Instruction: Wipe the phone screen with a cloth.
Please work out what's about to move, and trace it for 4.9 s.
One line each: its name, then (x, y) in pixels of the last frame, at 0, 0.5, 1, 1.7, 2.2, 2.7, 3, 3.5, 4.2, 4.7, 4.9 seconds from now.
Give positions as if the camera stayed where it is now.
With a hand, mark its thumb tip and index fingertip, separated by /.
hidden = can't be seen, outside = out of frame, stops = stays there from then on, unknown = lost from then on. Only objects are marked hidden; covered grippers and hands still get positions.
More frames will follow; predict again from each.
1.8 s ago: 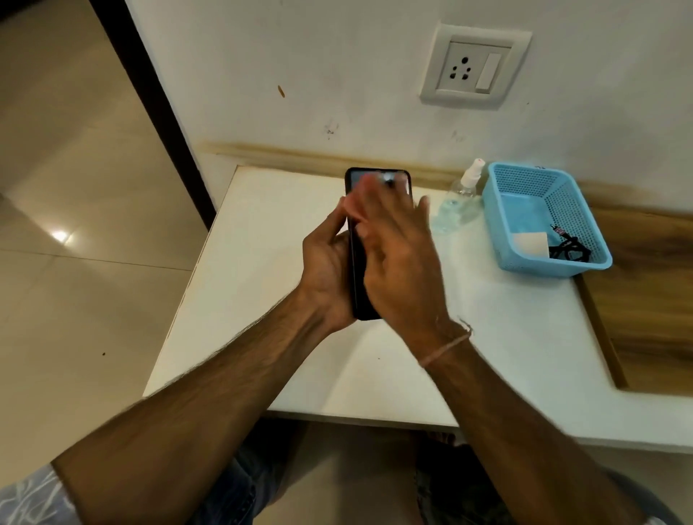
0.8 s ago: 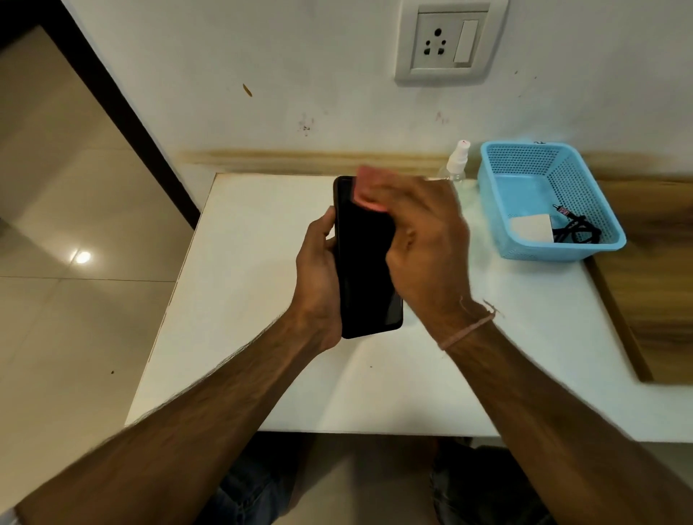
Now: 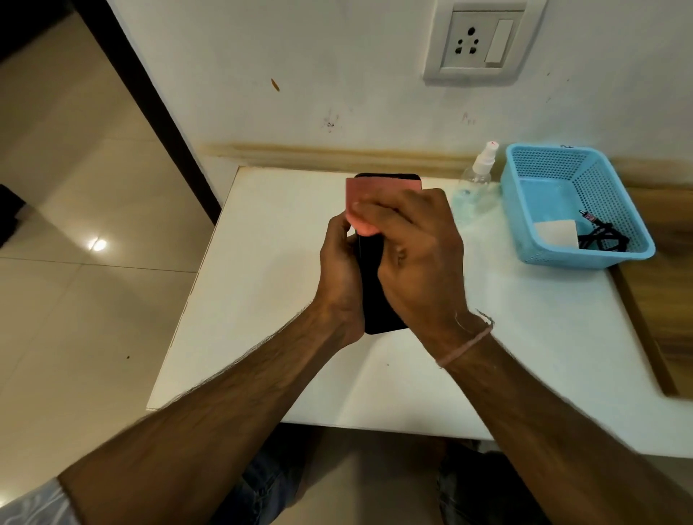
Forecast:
black smartphone: (379, 254) (394, 251) (373, 255) (372, 255) (389, 249) (384, 253) (387, 250) (376, 253) (379, 253) (382, 255) (385, 251)
pink cleaning cloth: (372, 197) (413, 173) (389, 187) (360, 203) (401, 187) (385, 207) (413, 193) (367, 206) (368, 201) (386, 202) (402, 191)
right hand: (453, 218)/(455, 193) (427, 190)/(399, 169) unknown

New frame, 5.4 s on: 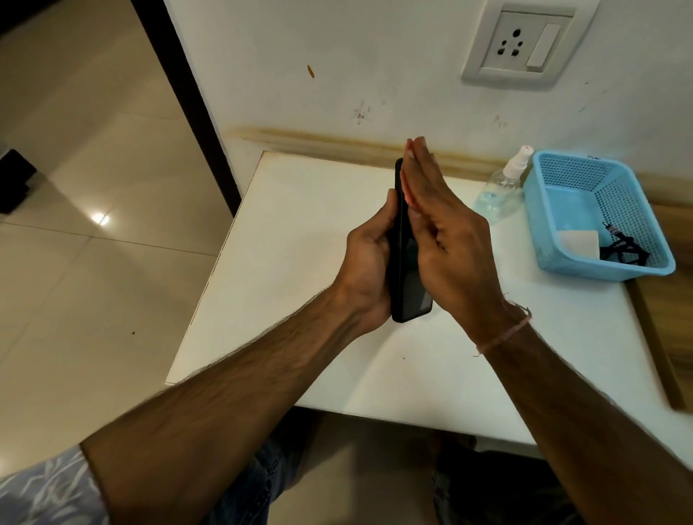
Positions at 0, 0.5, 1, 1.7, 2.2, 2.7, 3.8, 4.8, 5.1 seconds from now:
black smartphone: (408, 242) (389, 209) (391, 234) (415, 253) (403, 270) (393, 238) (398, 275) (390, 226) (386, 272)
pink cleaning cloth: (409, 186) (383, 237) (411, 307) (448, 208) (399, 183) (426, 226) (376, 161) (370, 277) (358, 175)
left hand: (396, 196)/(432, 202) (365, 193)/(403, 210) (352, 204)/(419, 214) (373, 209)/(435, 222) (391, 209)/(435, 217) (355, 196)/(420, 209) (371, 197)/(415, 195) (351, 196)/(419, 208) (365, 203)/(396, 194)
right hand: (415, 203)/(412, 154) (381, 270)/(367, 225) (406, 343)/(390, 298) (440, 230)/(433, 188) (396, 215)/(368, 173) (420, 253)/(417, 209) (363, 185)/(356, 143) (353, 309)/(351, 252) (346, 203)/(336, 164)

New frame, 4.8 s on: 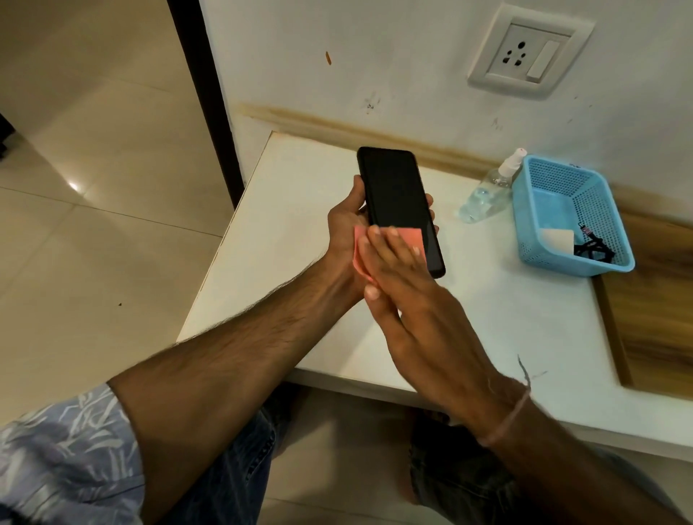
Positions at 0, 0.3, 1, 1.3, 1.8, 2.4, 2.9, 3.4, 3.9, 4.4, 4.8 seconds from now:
black smartphone: (400, 210) (391, 252) (382, 203) (403, 200) (397, 222) (386, 217) (406, 233) (391, 219) (403, 227) (385, 211) (400, 206)
pink cleaning cloth: (386, 250) (379, 159) (432, 253) (395, 234) (406, 154) (395, 276) (415, 158) (434, 276) (397, 165) (421, 234) (392, 242)
left hand: (366, 179)/(427, 195) (378, 186)/(405, 182) (350, 166)/(409, 177) (376, 179)/(428, 202) (368, 178)/(414, 184) (364, 183)/(416, 204) (388, 185)/(432, 192) (365, 179)/(419, 196) (399, 193)/(431, 185) (356, 174)/(415, 187) (381, 186)/(424, 206)
right hand: (369, 277)/(369, 228) (366, 183)/(357, 147) (417, 290)/(415, 244) (377, 270)/(381, 222) (408, 178)/(406, 142) (379, 303)/(383, 253) (417, 179)/(415, 140) (412, 306)/(415, 261) (384, 191)/(393, 146) (409, 268)/(420, 225) (373, 266)/(382, 218)

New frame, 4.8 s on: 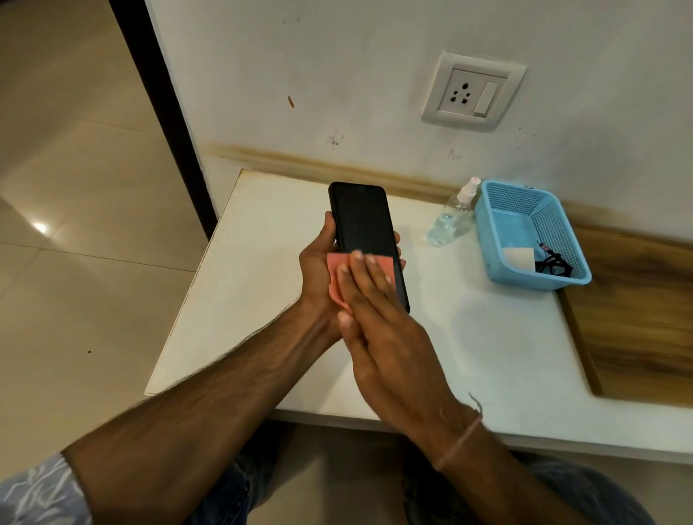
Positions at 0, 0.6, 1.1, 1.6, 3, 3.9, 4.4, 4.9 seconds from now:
black smartphone: (366, 238) (351, 246) (356, 266) (357, 238) (354, 264) (370, 256) (356, 246) (366, 253)
pink cleaning cloth: (357, 276) (375, 248) (360, 206) (357, 285) (353, 202) (400, 204) (386, 304) (476, 290)
left hand: (345, 220)/(389, 237) (326, 209)/(381, 220) (346, 212)/(385, 214) (328, 209)/(382, 223) (344, 217)/(376, 208) (345, 214)/(394, 219) (328, 209)/(379, 227) (335, 218)/(381, 231)
right hand: (340, 301)/(347, 253) (367, 285)/(370, 241) (351, 228)/(350, 188) (348, 330)/(347, 277) (341, 221)/(344, 186) (379, 225)/(384, 188) (397, 333)/(382, 293) (475, 309)/(460, 279)

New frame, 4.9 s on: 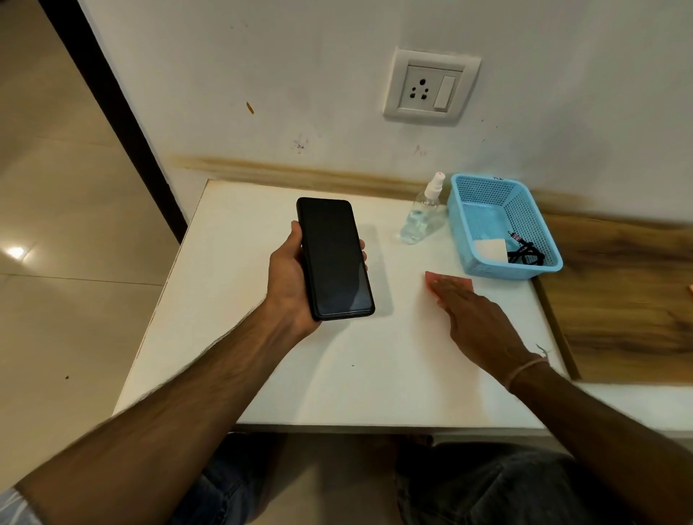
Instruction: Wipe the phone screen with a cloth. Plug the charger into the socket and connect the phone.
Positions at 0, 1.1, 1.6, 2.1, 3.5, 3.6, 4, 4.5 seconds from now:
black smartphone: (335, 257) (351, 265) (368, 238) (376, 229) (354, 275) (354, 277) (356, 277) (360, 284)
left hand: (299, 224)/(349, 233) (317, 260)/(326, 240) (326, 237)/(331, 202) (332, 226)/(323, 186) (322, 271)/(330, 251) (323, 272)/(330, 253) (326, 273)/(328, 251) (503, 249)/(497, 228)
right hand: (450, 304)/(433, 275) (377, 260)/(373, 256) (400, 235)/(395, 230) (410, 230)/(407, 227) (370, 276)/(376, 264) (370, 277)/(376, 265) (373, 275)/(382, 262) (535, 254)/(526, 222)

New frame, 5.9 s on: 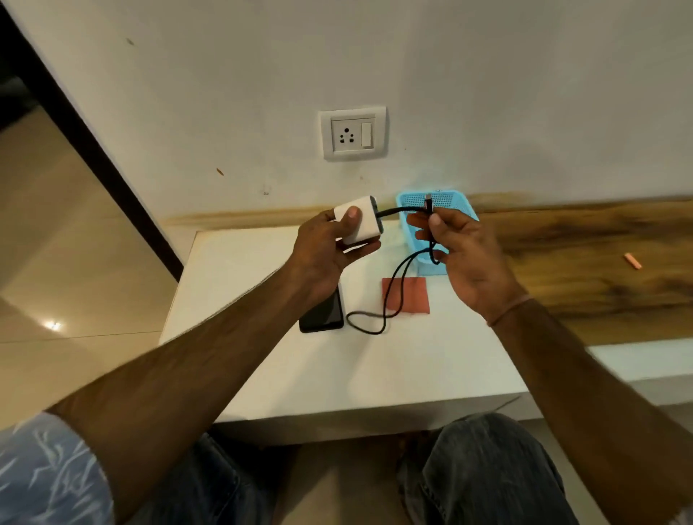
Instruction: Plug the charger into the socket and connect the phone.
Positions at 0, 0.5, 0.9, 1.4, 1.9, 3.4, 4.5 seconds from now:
white charger with black cable: (358, 221) (312, 196) (260, 183) (294, 214) (339, 163) (349, 152) (348, 148)
left hand: (356, 213)/(355, 214) (300, 181)/(317, 189) (252, 150)/(267, 168) (308, 202)/(305, 212) (330, 176)/(326, 165) (342, 151)/(334, 153) (294, 323)/(350, 300)
right hand: (431, 219)/(420, 212) (385, 270)/(378, 265) (399, 315)/(393, 311) (393, 251)/(394, 248) (346, 161)/(358, 155) (351, 138)/(365, 139) (380, 336)/(398, 319)

